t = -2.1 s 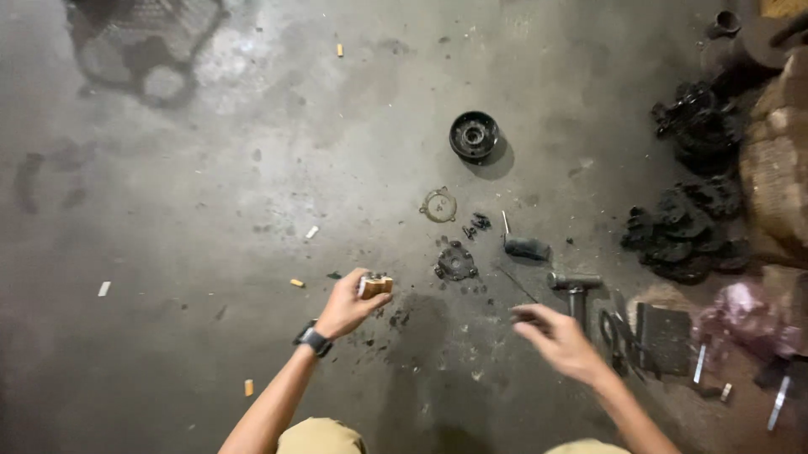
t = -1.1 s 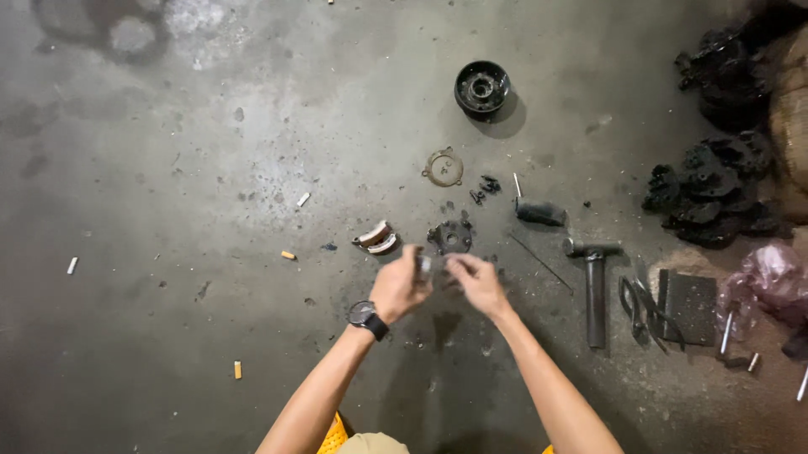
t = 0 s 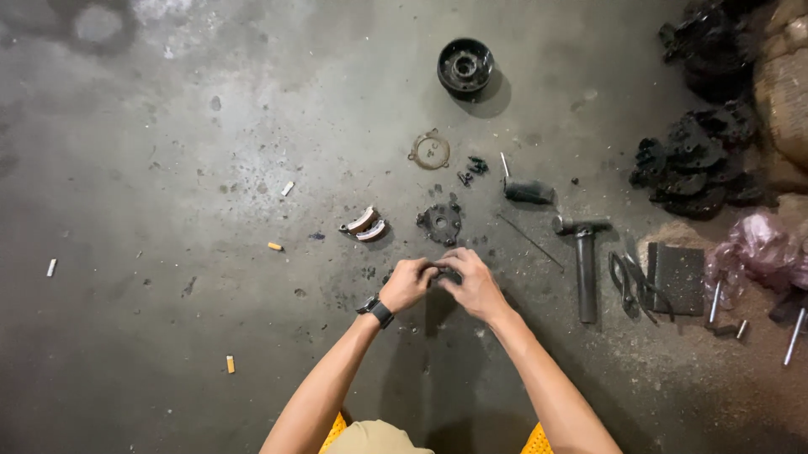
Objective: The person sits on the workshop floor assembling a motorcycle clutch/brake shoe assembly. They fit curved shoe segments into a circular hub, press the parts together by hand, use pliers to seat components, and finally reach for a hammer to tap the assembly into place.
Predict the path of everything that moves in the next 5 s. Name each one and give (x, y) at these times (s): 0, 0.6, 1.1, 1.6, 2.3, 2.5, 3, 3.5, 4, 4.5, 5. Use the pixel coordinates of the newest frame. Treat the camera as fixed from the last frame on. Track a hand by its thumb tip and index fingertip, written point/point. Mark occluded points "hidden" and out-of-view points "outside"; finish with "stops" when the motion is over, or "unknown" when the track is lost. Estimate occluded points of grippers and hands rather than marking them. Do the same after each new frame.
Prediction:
curved clutch shoe: (360, 221) (360, 221) (360, 221) (355, 222) (431, 262) (430, 264) (438, 272) (438, 267) (411, 235) stops
curved clutch shoe: (371, 232) (371, 232) (371, 232) (371, 232) (371, 232) (371, 232) (371, 232) (371, 232) (376, 239) (425, 258) (441, 254)
left hand: (433, 271)/(433, 269) (417, 264)/(421, 231) (384, 248)/(395, 222) (349, 239)/(345, 233) (409, 259)/(415, 268) (419, 265)/(421, 273) (426, 275)/(423, 273) (437, 293)/(432, 277) (370, 253)/(361, 236) (404, 265)/(413, 273) (426, 265)/(427, 270)
right hand: (444, 279)/(444, 258) (452, 256)/(455, 246) (448, 258)/(452, 245) (450, 258)/(452, 249) (454, 250)/(448, 234) (446, 261)/(441, 243) (464, 265)/(463, 251) (468, 250)/(470, 239) (460, 255)/(463, 247) (455, 246)/(444, 243) (461, 254)/(455, 250)

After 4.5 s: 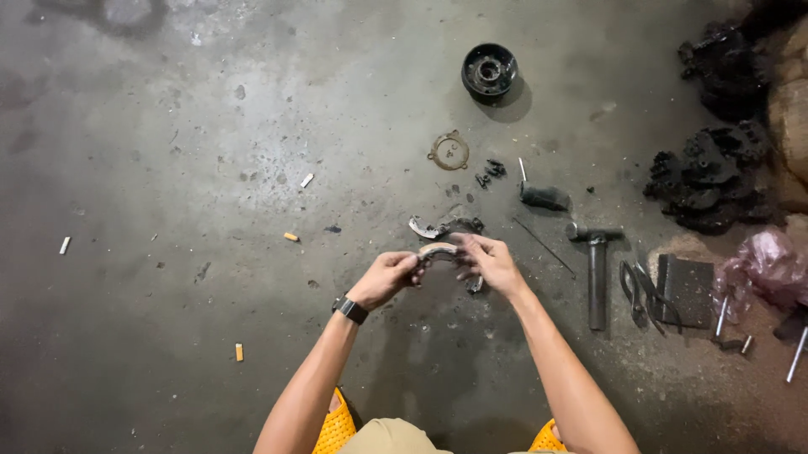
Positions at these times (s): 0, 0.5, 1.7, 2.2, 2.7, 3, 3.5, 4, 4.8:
curved clutch shoe: (438, 251) (453, 247) (485, 224) (480, 240) (475, 245) (487, 256) stops
small black rubber damper: hidden hidden hidden hidden hidden (479, 182) (496, 197) (458, 229) (459, 229)
left hand: (414, 257)/(423, 265) (436, 257)/(436, 263) (418, 248)/(430, 223) (435, 263)/(439, 239) (446, 265)/(440, 243) stops
right hand: (467, 240)/(456, 237) (472, 249)/(465, 245) (480, 229)/(483, 220) (474, 242)/(478, 233) (476, 248)/(477, 239) (493, 195)/(490, 181) (487, 198)/(493, 192) (461, 234)/(459, 224) (455, 233)/(460, 224)

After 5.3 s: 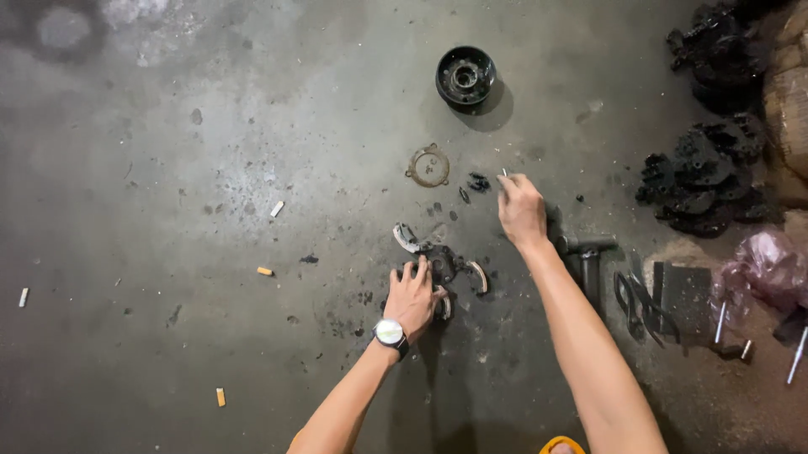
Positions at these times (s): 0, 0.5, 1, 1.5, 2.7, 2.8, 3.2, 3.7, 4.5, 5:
curved clutch shoe: (405, 238) (405, 238) (405, 238) (405, 238) (405, 238) (405, 238) (405, 238) (405, 238) (406, 233) (429, 238)
curved clutch shoe: (478, 275) (478, 275) (478, 275) (478, 275) (478, 275) (478, 275) (478, 275) (478, 275) (445, 256) (466, 263)
small black rubber damper: hidden (466, 249) (449, 279) hidden hidden hidden hidden hidden hidden hidden
small black rubber damper: hidden hidden hidden (490, 183) (439, 270) (438, 272) (438, 260) hidden hidden hidden
left hand: (441, 293)/(426, 263) (449, 301)/(426, 262) (448, 306)/(426, 262) (451, 305)/(425, 264) (432, 278)/(435, 268) (431, 277)/(436, 270) (419, 280)/(420, 274) (400, 279)/(404, 274) (412, 243)/(397, 221) (423, 251)/(424, 219)
right hand: (500, 190)/(500, 178) (462, 252)/(467, 242) (449, 285)/(452, 270) (481, 180)/(488, 180) (447, 277)/(443, 268) (445, 280)/(443, 272) (439, 272)/(439, 257) (427, 262)/(419, 249) (436, 257)/(449, 247) (456, 261)/(465, 251)

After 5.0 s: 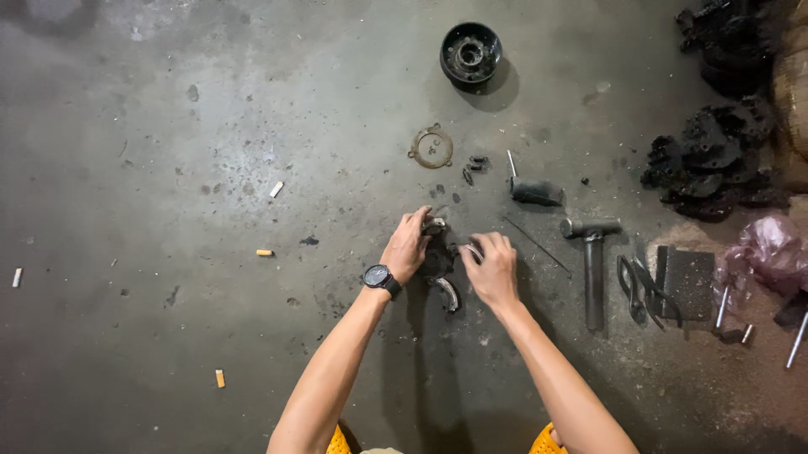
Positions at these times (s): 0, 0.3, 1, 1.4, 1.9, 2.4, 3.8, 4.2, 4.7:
curved clutch shoe: (448, 294) (448, 294) (417, 253) (420, 253) (421, 257) hidden hidden hidden hidden
curved clutch shoe: (433, 226) (444, 232) (452, 229) (453, 229) (454, 238) hidden hidden hidden hidden
curved clutch shoe: (471, 251) (477, 254) (464, 288) (461, 291) (465, 290) hidden hidden hidden hidden
round dark clutch plate: (438, 259) (438, 259) (443, 260) (443, 262) (445, 267) (434, 259) (428, 262) (433, 267) (441, 337)
left hand: (426, 239)/(428, 207) (427, 249)/(440, 215) (428, 268)/(410, 240) (428, 284)/(411, 240) (431, 285)/(415, 243) (440, 284)/(410, 233) (422, 296)/(409, 239) (399, 290)/(384, 254) (450, 367)/(418, 268)
right hand: (460, 250)/(470, 239) (470, 257)/(478, 248) (468, 244)/(473, 231) (456, 246)/(463, 237) (466, 241)/(472, 230) (456, 242)/(456, 219) (430, 265)/(443, 228) (426, 278)/(441, 223) (506, 269)/(469, 272)

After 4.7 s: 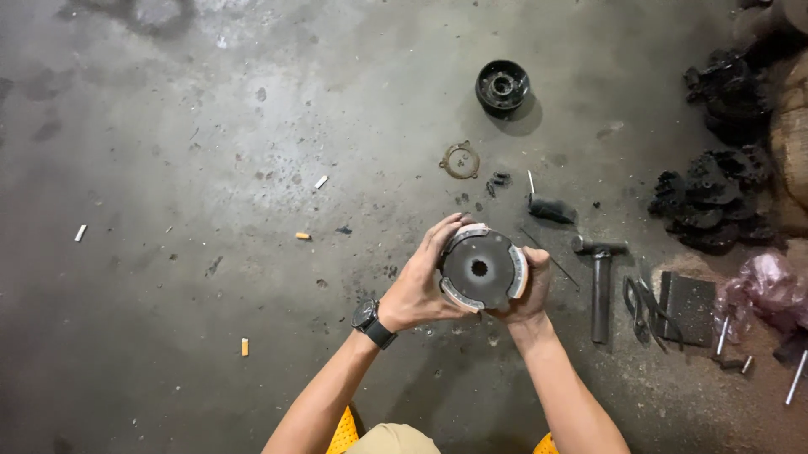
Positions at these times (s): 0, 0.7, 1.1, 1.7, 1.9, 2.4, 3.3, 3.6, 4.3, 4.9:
round dark clutch plate: (480, 269) (484, 276) (481, 266) (460, 238) (468, 247) (468, 247) (465, 244) (465, 246) (467, 245) (460, 243)
small dark coil spring: (490, 189) (490, 189) (490, 189) (490, 189) (490, 189) (464, 234) hidden hidden hidden hidden
small dark coil spring: hidden hidden hidden hidden hidden (502, 172) (502, 172) (502, 172) (500, 176) (469, 242)
left hand: (478, 316)/(462, 220) (485, 320)/(456, 239) (486, 307)/(455, 228) (437, 258)/(429, 228) (433, 253)/(427, 226) (457, 240)/(459, 225) (459, 267)/(457, 262) (454, 264)/(443, 237) (463, 279)/(462, 226) (461, 250)/(461, 242)
right hand: (528, 247)/(497, 245) (530, 250)/(497, 252) (528, 244)/(499, 247) (441, 254)/(458, 215) (480, 197)/(493, 187) (472, 232)/(471, 226) (474, 258)/(484, 244) (478, 252)/(491, 242) (497, 187)/(499, 178) (474, 248)/(476, 240)

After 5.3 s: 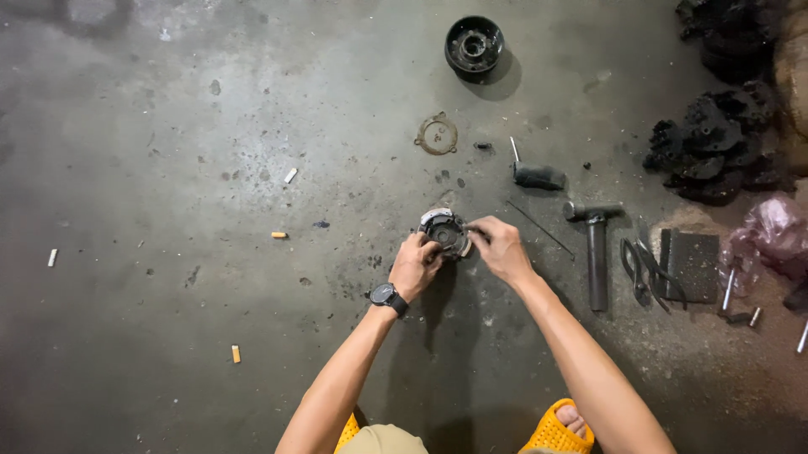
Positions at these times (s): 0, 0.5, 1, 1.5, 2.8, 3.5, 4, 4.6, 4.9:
round dark clutch plate: (444, 235) (443, 237) (449, 241) (445, 231) (448, 238) (462, 255) stops
thin metal hook rod: (540, 228) (540, 228) (540, 228) (540, 228) (540, 228) (510, 227) (462, 252) (453, 263) (450, 262)
small dark coil spring: (482, 146) (482, 146) (482, 146) (451, 210) hidden hidden hidden hidden hidden
left hand: (439, 259)/(440, 249) (432, 254)/(430, 235) (441, 280)/(455, 218) (435, 237)/(428, 211) (442, 262)/(440, 240) (466, 288)/(441, 228) (445, 267)/(429, 234) (448, 263)/(438, 237) (448, 263)/(437, 243)
right hand: (470, 236)/(468, 227) (457, 241)/(470, 215) (487, 188)/(488, 181) (456, 213)/(456, 203) (471, 239)/(478, 227) (510, 240)/(511, 229) (471, 256)/(475, 252) (465, 269)/(467, 266) (462, 269)/(463, 267)

